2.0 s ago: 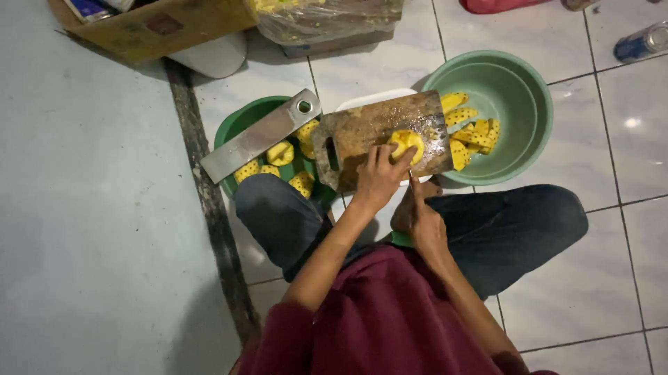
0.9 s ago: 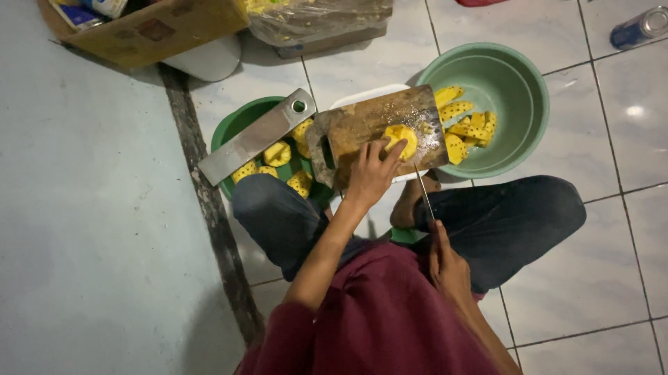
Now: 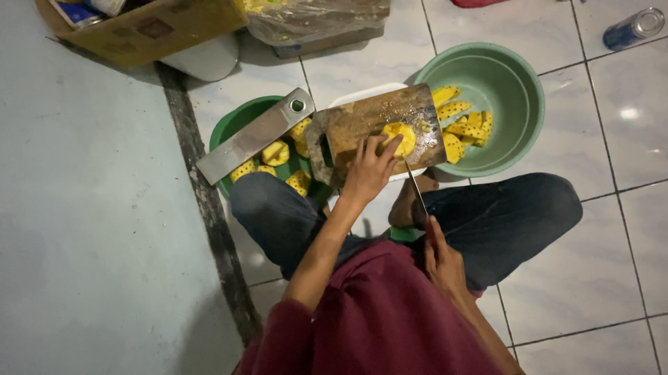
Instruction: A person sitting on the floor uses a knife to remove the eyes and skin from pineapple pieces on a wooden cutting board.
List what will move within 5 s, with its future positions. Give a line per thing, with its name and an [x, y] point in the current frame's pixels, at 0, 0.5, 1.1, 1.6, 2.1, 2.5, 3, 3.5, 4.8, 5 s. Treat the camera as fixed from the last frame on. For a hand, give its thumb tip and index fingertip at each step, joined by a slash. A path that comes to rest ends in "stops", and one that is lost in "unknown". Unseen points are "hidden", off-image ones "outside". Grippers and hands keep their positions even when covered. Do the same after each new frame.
pink-handled knife: [421, 198] [420, 190] [420, 194] [418, 184] [410, 163] [405, 154] [408, 155] [407, 169] [410, 181] [411, 194]
right hand: [428, 244]/[430, 216] [432, 237]/[433, 212] [433, 240]/[434, 215] [431, 230]/[432, 204] [417, 204]/[415, 172] [414, 199]/[414, 165] [417, 200]/[418, 172] [409, 202]/[412, 177] [418, 221]/[419, 209] [425, 236]/[425, 227]

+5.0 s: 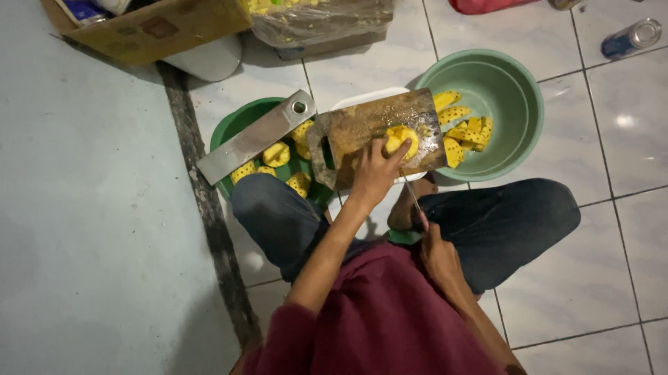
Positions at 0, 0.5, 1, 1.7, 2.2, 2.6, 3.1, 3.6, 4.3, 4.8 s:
pink-handled knife: [413, 198] [422, 189] [418, 181] [409, 175] [414, 187] [413, 199] [428, 198] [423, 196] [408, 177] [412, 186]
right hand: [427, 240]/[426, 231] [428, 229]/[430, 219] [425, 215]/[427, 205] [412, 209]/[415, 195] [422, 220]/[423, 217] [424, 234]/[425, 231] [431, 238]/[433, 224] [428, 232]/[429, 222] [415, 215]/[418, 198] [419, 220]/[421, 216]

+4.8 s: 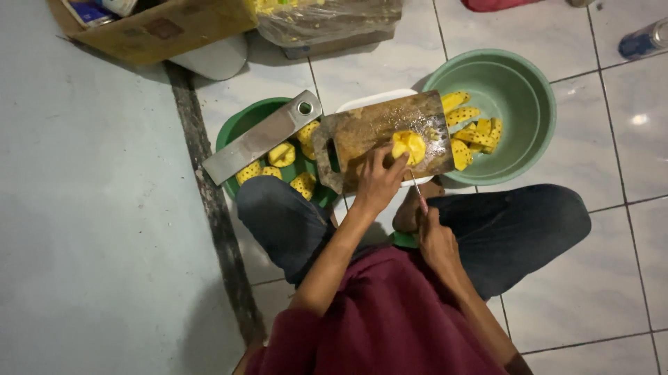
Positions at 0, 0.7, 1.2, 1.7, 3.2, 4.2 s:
pink-handled knife: [417, 190] [433, 210] [424, 195] [409, 172] [420, 186] [415, 174]
right hand: [424, 224]/[426, 220] [435, 251]/[436, 238] [429, 233]/[430, 223] [414, 209]/[416, 194] [427, 230]/[434, 209] [421, 215]/[422, 187]

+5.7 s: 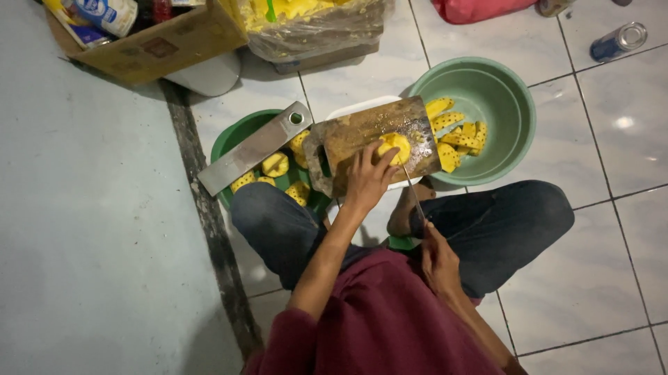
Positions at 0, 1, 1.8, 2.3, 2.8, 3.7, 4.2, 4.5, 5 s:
pink-handled knife: [415, 196] [403, 169] [403, 180] [418, 204] [411, 187] [398, 170] [402, 180] [403, 191] [431, 210]
right hand: [426, 244]/[430, 226] [410, 206]/[410, 180] [410, 220]/[410, 194] [424, 247]/[425, 226] [418, 231]/[422, 210] [408, 205]/[402, 175] [413, 219]/[410, 195] [413, 231]/[411, 206] [434, 254]/[440, 232]

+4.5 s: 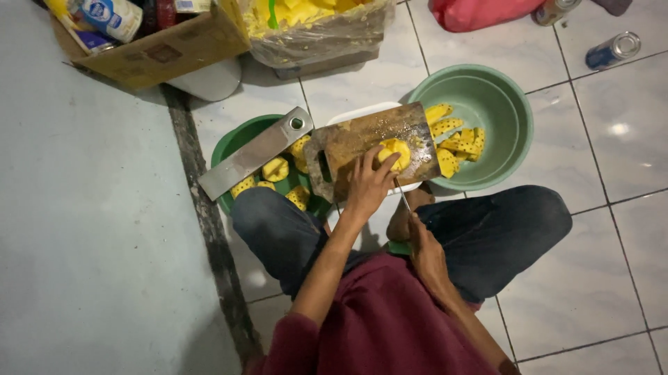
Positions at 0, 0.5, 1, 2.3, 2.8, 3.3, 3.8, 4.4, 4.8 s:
pink-handled knife: [404, 198] [431, 217] [415, 195] [405, 182] [397, 176] [398, 180] [396, 177] [399, 179] [400, 181]
left hand: [397, 170]/[399, 154] [396, 173]/[397, 152] [398, 172]/[384, 152] [396, 173]/[388, 154] [397, 171]/[402, 153] stops
right hand: [414, 237]/[411, 213] [435, 260]/[440, 238] [427, 241]/[430, 220] [414, 224]/[415, 198] [405, 210]/[402, 178] [405, 217]/[404, 189] [402, 207]/[403, 180] [400, 201]/[403, 185] [405, 220]/[411, 199]

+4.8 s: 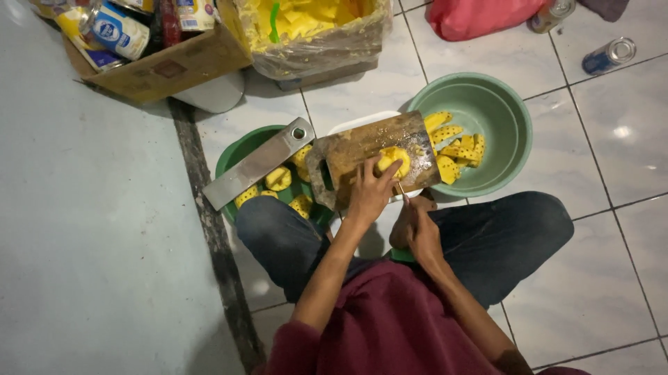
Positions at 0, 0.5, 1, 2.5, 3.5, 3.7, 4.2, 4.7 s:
right hand: [407, 226]/[412, 205] [415, 235]/[417, 213] [407, 218]/[408, 197] [407, 220]/[407, 205] [401, 205]/[405, 188] [404, 201]/[404, 186] [405, 196]/[403, 183] [409, 203]/[406, 192]

